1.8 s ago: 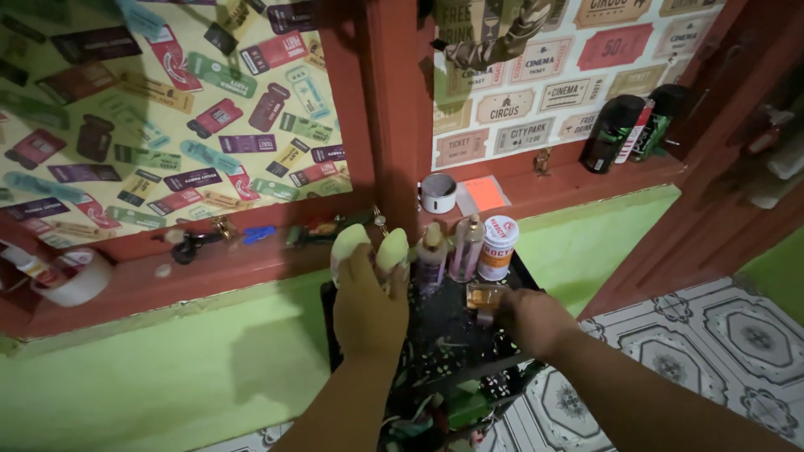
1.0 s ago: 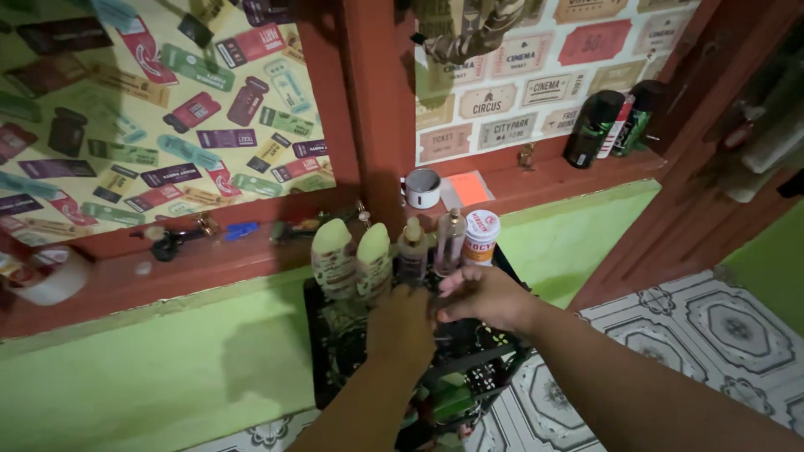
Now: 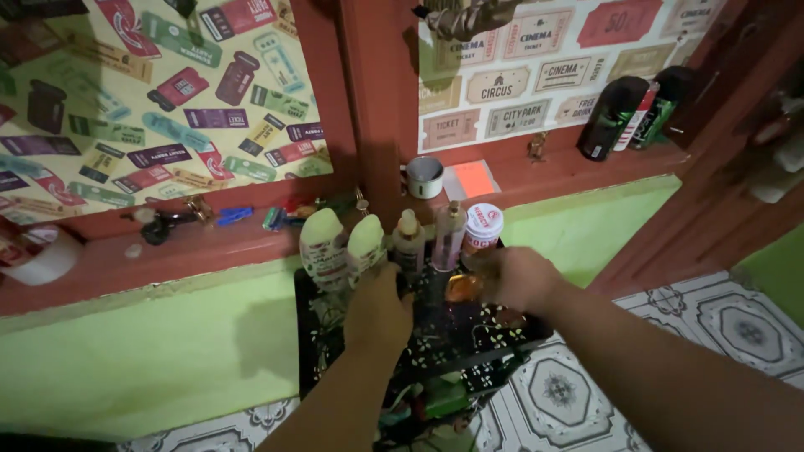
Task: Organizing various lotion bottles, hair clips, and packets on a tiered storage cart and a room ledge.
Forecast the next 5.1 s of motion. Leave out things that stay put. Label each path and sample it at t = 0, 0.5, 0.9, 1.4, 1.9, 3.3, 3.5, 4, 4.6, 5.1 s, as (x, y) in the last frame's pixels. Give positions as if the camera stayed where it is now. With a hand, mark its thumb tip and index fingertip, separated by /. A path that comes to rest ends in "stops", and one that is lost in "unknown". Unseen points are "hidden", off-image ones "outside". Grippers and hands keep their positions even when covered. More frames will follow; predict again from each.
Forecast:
small amber bottle with black cap: (465, 286) (473, 270) (473, 269) (476, 273) (473, 272) hidden hidden hidden hidden hidden
left hand: (407, 294)/(392, 271) (409, 292)/(391, 272) (407, 291)/(390, 270) (407, 289)/(391, 270) (413, 279)/(390, 269) outside outside/(13, 153) outside/(20, 163) outside outside
right hand: (470, 293)/(471, 270) (469, 276)/(479, 265) (463, 274)/(489, 260) (469, 281)/(495, 268) (458, 268)/(488, 262) (233, 18)/(268, 79) (197, 33)/(252, 97) (197, 47)/(244, 106) (78, 86)/(156, 137) outside/(53, 185)

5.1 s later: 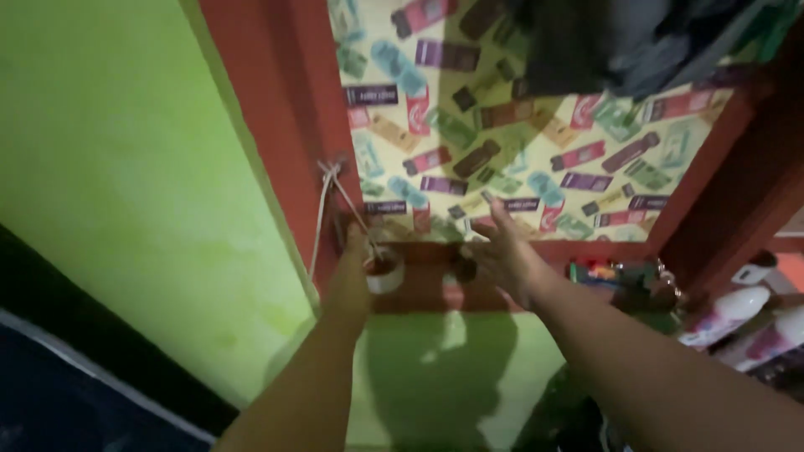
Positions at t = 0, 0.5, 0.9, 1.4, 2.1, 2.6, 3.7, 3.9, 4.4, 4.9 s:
dark hair tie with beige ball: (464, 262) (464, 262) (464, 262) (464, 262) (475, 259) (435, 264) (442, 258) stops
red clip: (601, 267) (601, 267) (601, 267) (601, 267) (601, 267) (601, 267) hidden hidden hidden (584, 264)
left hand: (366, 218)/(358, 245) (350, 230)/(386, 236) (363, 221)/(345, 237) (361, 230)/(364, 239) (400, 226)/(410, 243) (380, 247)/(375, 252) (467, 235)/(474, 246) (478, 235)/(484, 249) (465, 222)/(466, 234) (444, 236)/(458, 253)
right hand: (501, 197)/(476, 226) (431, 217)/(410, 249) (417, 227)/(387, 244) (414, 223)/(399, 251) (471, 278)/(474, 266) (440, 266)/(439, 266) (570, 262)/(578, 269) (570, 265)/(587, 262) (596, 274)/(608, 279) (591, 270)/(601, 264)

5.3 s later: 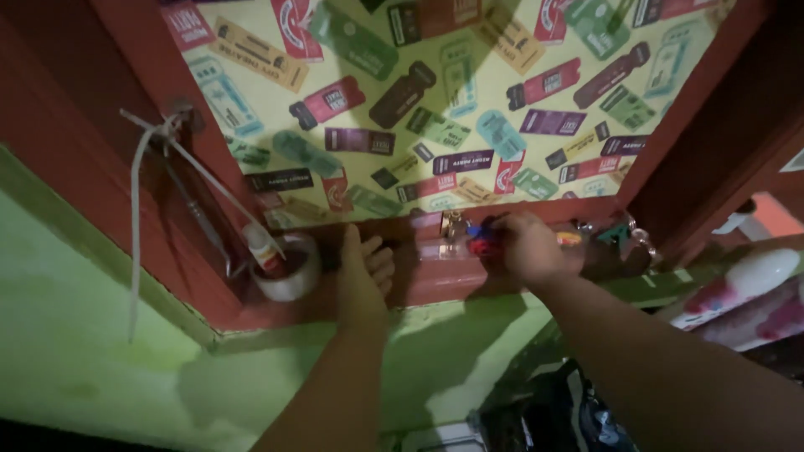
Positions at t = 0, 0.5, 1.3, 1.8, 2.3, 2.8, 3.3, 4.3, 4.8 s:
blue clip: (479, 231) (476, 242) (399, 270) (388, 256) (397, 258) (404, 252) (403, 239) stops
red clip: (485, 246) (470, 263) (386, 284) (374, 275) (385, 282) (393, 272) (399, 262) stops
green clip: (614, 234) (614, 234) (614, 234) (614, 234) (614, 234) hidden hidden (407, 251) (400, 247)
left hand: (351, 223)/(380, 238) (349, 229)/(378, 244) (312, 238)/(339, 252) (330, 242)/(358, 254) (395, 294)/(381, 274) (410, 272)/(382, 255) (368, 227)/(377, 239) (326, 231)/(331, 229) (322, 215)/(327, 222)
right hand: (502, 249)/(490, 226) (488, 247)/(486, 236) (404, 277)/(405, 267) (395, 265)/(392, 251) (511, 241)/(521, 232) (562, 230)/(604, 233) (568, 247)/(592, 242) (414, 244)/(422, 246) (458, 225)/(460, 230)

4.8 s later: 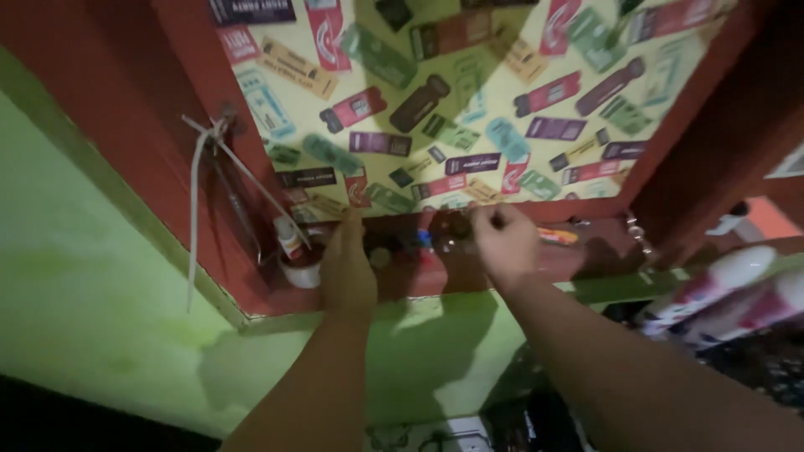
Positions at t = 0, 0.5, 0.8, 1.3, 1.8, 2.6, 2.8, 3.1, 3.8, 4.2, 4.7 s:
gold wristwatch: (636, 232) (636, 232) (636, 232) (636, 232) (636, 232) (636, 232) (636, 232) (636, 232) (638, 252) (657, 251) (699, 200)
left hand: (350, 206)/(352, 213) (365, 120)/(363, 139) (482, 95)/(459, 137) (696, 75)/(603, 121) (741, 110)/(655, 157) (687, 154)/(636, 188) (703, 168)/(664, 214) (682, 183)/(680, 230) (638, 255)/(631, 247) (662, 260)/(644, 255) (674, 203)/(663, 195)
right hand: (474, 218)/(476, 223) (777, 80)/(677, 120) outside/(767, 122) outside/(768, 140) outside/(732, 176) (722, 154)/(682, 219) (706, 163)/(673, 230) (680, 170)/(644, 231) (712, 171)/(659, 231) (737, 171)/(676, 232) (741, 173)/(693, 198)

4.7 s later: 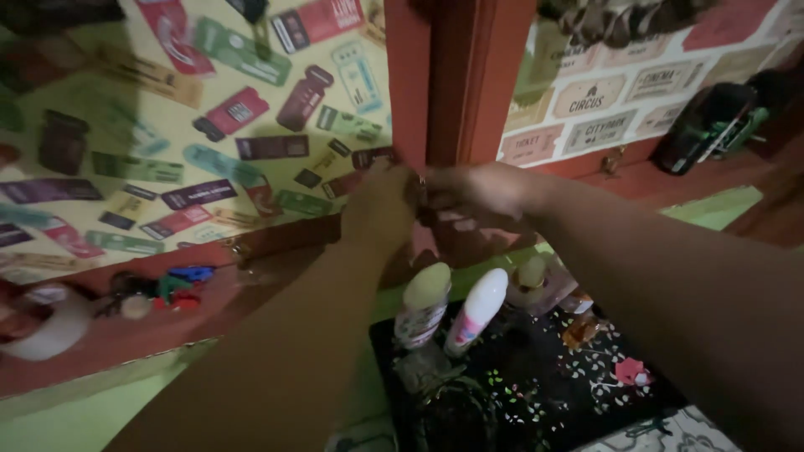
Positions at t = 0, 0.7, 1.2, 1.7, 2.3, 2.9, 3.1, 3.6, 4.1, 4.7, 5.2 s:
gold wristwatch: (421, 190) (435, 145) (505, 229) (519, 332) (527, 370) (550, 392) stops
left hand: (409, 195)/(408, 186) (392, 118)/(390, 110) (420, 221)/(446, 215) (465, 339)/(461, 306) (486, 368)/(479, 360) (464, 424)/(463, 361) outside/(459, 394) outside outside outside outside
right hand: (421, 160)/(430, 185) (457, 152)/(450, 163) (540, 215)/(549, 235) (553, 338)/(547, 329) (531, 356)/(522, 339) (662, 300)/(599, 338) (753, 305)/(624, 345) outside/(693, 418) outside outside (683, 425)/(637, 442)

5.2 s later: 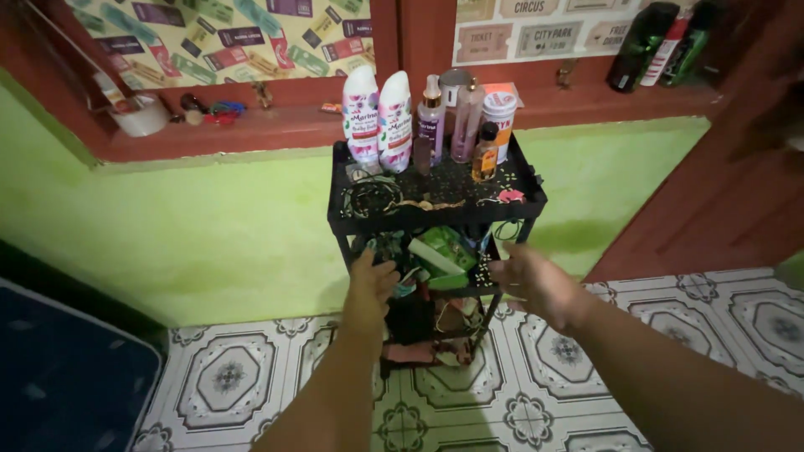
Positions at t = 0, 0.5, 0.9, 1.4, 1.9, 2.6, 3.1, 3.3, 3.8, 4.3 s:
bright green packet: (448, 279) (448, 279) (455, 280) (456, 283) (449, 266) (480, 247) (506, 209) (494, 208) (495, 187) (494, 257)
small green and clear sachet: (446, 247) (446, 247) (446, 247) (446, 247) (443, 240) (440, 254) (470, 285) (466, 283) (466, 280) hidden
left hand: (365, 248)/(394, 259) (399, 239)/(417, 242) (408, 248)/(420, 249) (437, 266)/(426, 250) (433, 272)/(430, 263) (436, 292)/(440, 262) (466, 272)/(464, 259) (454, 261)/(451, 253) (442, 253)/(444, 252) (471, 246)/(469, 219)
right hand: (508, 237)/(487, 265) (452, 288)/(456, 262) (469, 292)/(464, 281) (469, 265)/(467, 259) (463, 279)/(471, 251) (489, 263)/(485, 264) (514, 232)/(503, 231) (512, 214)/(502, 211) (515, 183)/(503, 185) (506, 262)/(512, 255)

